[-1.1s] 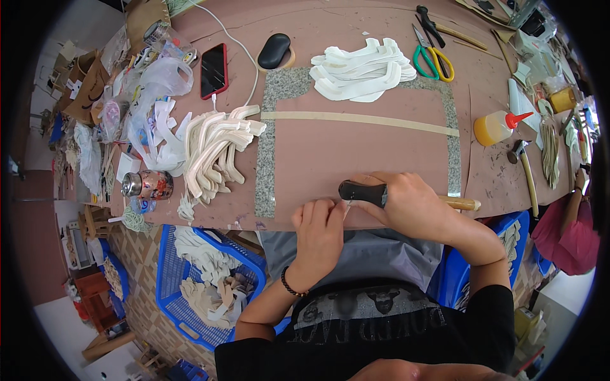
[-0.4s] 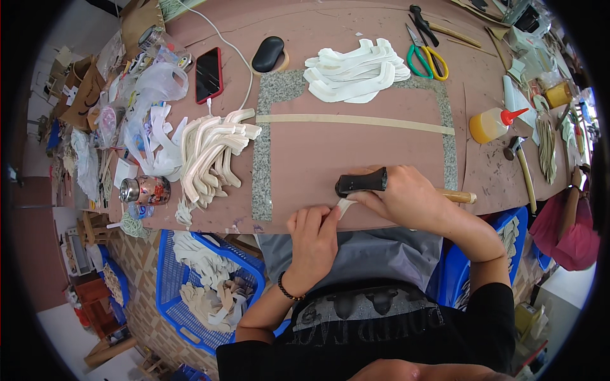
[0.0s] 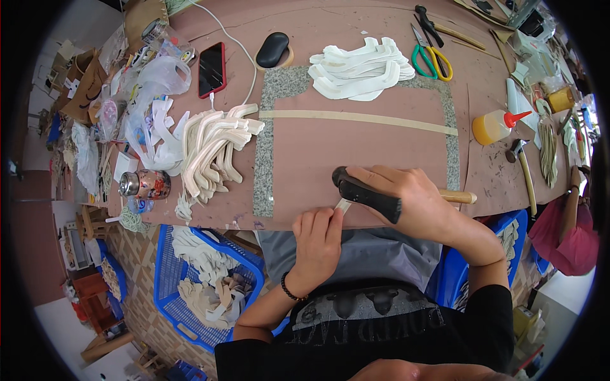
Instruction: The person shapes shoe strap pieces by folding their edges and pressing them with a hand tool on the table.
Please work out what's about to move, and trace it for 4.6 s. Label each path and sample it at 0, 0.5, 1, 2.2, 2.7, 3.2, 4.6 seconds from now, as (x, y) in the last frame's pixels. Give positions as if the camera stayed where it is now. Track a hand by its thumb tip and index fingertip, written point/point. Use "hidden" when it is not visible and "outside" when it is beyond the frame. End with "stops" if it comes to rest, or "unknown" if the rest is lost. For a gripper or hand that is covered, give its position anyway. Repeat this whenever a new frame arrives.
black-headed hammer with wooden handle: (376, 199) (359, 206) (416, 139) (420, 156) (425, 172) (431, 173) (414, 183)
curved cream shoe strap piece: (343, 205) (338, 213) (377, 198) hidden hidden hidden hidden
curved white shoe strap piece: hidden hidden hidden (367, 101) (356, 180) (343, 181) (351, 184)
left hand: (338, 227)/(337, 210) (348, 242)/(341, 220) (366, 204)/(362, 189) (369, 112)/(363, 104) (364, 188)/(367, 173) (381, 183)/(382, 166) (360, 195)/(367, 185)
right hand: (362, 205)/(351, 183) (350, 215)/(341, 185) (394, 156)/(396, 147) (398, 165)/(400, 158) (410, 182)/(411, 165) (413, 182)/(415, 161) (408, 190)/(405, 163)

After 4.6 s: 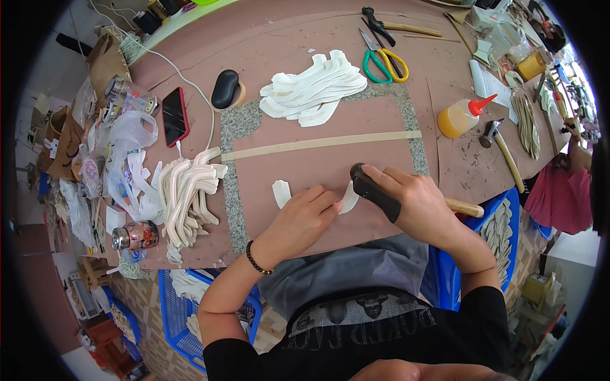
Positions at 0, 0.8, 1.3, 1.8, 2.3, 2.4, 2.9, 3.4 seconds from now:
black-headed hammer with wooden handle: (380, 197) (386, 182) (376, 210) (371, 218) (361, 221) (367, 213) (380, 208) (372, 217)
curved white shoe strap piece: (319, 209) (340, 209) (342, 210) (336, 217) (329, 224) (331, 221) (350, 210) (346, 217)
left hand: (330, 218)/(335, 207) (345, 220)/(348, 196) (334, 235)/(335, 211) (324, 244)/(324, 223) (312, 236)/(311, 222) (317, 238)/(317, 229) (337, 233)/(337, 223) (322, 245)/(328, 228)
right hand: (375, 205)/(368, 179) (373, 195)/(369, 167) (364, 214)/(357, 181) (354, 224)/(345, 192) (356, 231)/(335, 201) (361, 223)/(343, 192) (372, 210)/(365, 185) (375, 227)/(356, 192)

